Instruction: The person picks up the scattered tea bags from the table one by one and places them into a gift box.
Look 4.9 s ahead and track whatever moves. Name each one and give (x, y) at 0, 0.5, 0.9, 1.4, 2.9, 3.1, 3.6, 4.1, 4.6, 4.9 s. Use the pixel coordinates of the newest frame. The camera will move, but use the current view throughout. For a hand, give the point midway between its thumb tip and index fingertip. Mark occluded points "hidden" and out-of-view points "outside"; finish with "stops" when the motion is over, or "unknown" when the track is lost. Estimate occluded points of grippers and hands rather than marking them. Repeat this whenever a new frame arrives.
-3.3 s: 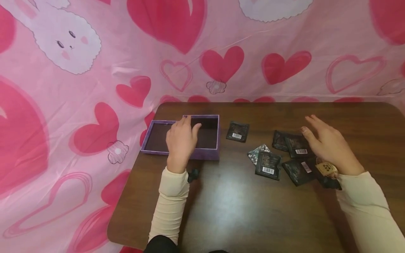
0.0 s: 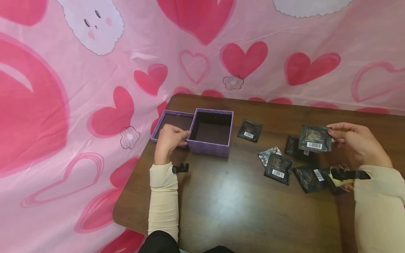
black tea bag with barcode: (315, 138) (292, 127) (275, 123) (243, 119) (210, 139) stops
right hand: (329, 130) (307, 119) (290, 115) (255, 111) (241, 107) (248, 108) (256, 116) (261, 122) (261, 126) (263, 123)

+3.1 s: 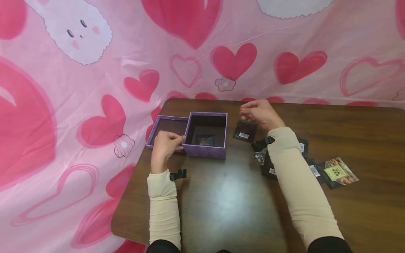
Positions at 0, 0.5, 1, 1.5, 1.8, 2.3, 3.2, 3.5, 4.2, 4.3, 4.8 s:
black tea bag with barcode: (244, 131) (244, 131) (244, 131) (244, 132) (245, 130) (249, 120) (246, 104) (239, 107) (214, 121) (211, 125) (205, 127)
right hand: (241, 108) (250, 116) (255, 121) (255, 125) (256, 122) (262, 113) (261, 99) (255, 100) (227, 110) (223, 112) (216, 115)

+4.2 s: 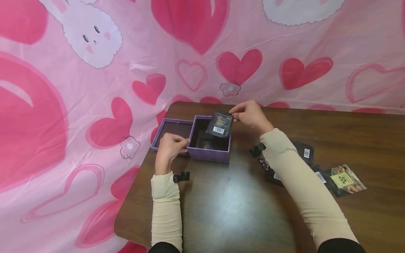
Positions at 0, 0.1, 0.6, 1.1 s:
black tea bag with barcode: (220, 124) (216, 128) (210, 130) (208, 143)
right hand: (232, 113) (228, 115) (221, 118) (230, 115)

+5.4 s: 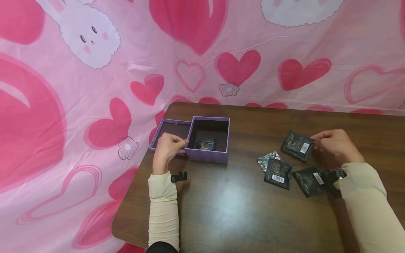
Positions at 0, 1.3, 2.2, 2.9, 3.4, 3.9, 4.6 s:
black tea bag with barcode: (297, 145) (286, 131) (271, 125) (261, 122) (250, 122) (240, 125) (223, 129)
right hand: (317, 142) (305, 125) (289, 118) (277, 113) (266, 114) (255, 116) (237, 119)

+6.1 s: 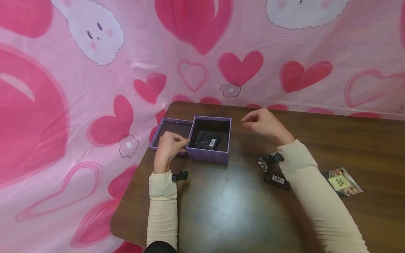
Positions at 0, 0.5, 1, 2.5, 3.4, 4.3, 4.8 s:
black tea bag with barcode: (277, 175) (277, 175) (277, 175) (278, 175) (277, 169) (263, 156) (252, 152)
right hand: (243, 124) (256, 130) (271, 142) (290, 166) (290, 159) (274, 144) (263, 139)

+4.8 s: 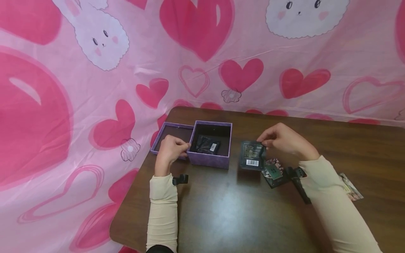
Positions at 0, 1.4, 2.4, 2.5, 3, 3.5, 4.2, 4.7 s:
black tea bag with barcode: (252, 156) (223, 142) (207, 138) (207, 138) (208, 145) stops
right hand: (263, 144) (233, 131) (218, 127) (217, 127) (224, 128) (241, 132) (255, 140) (264, 146)

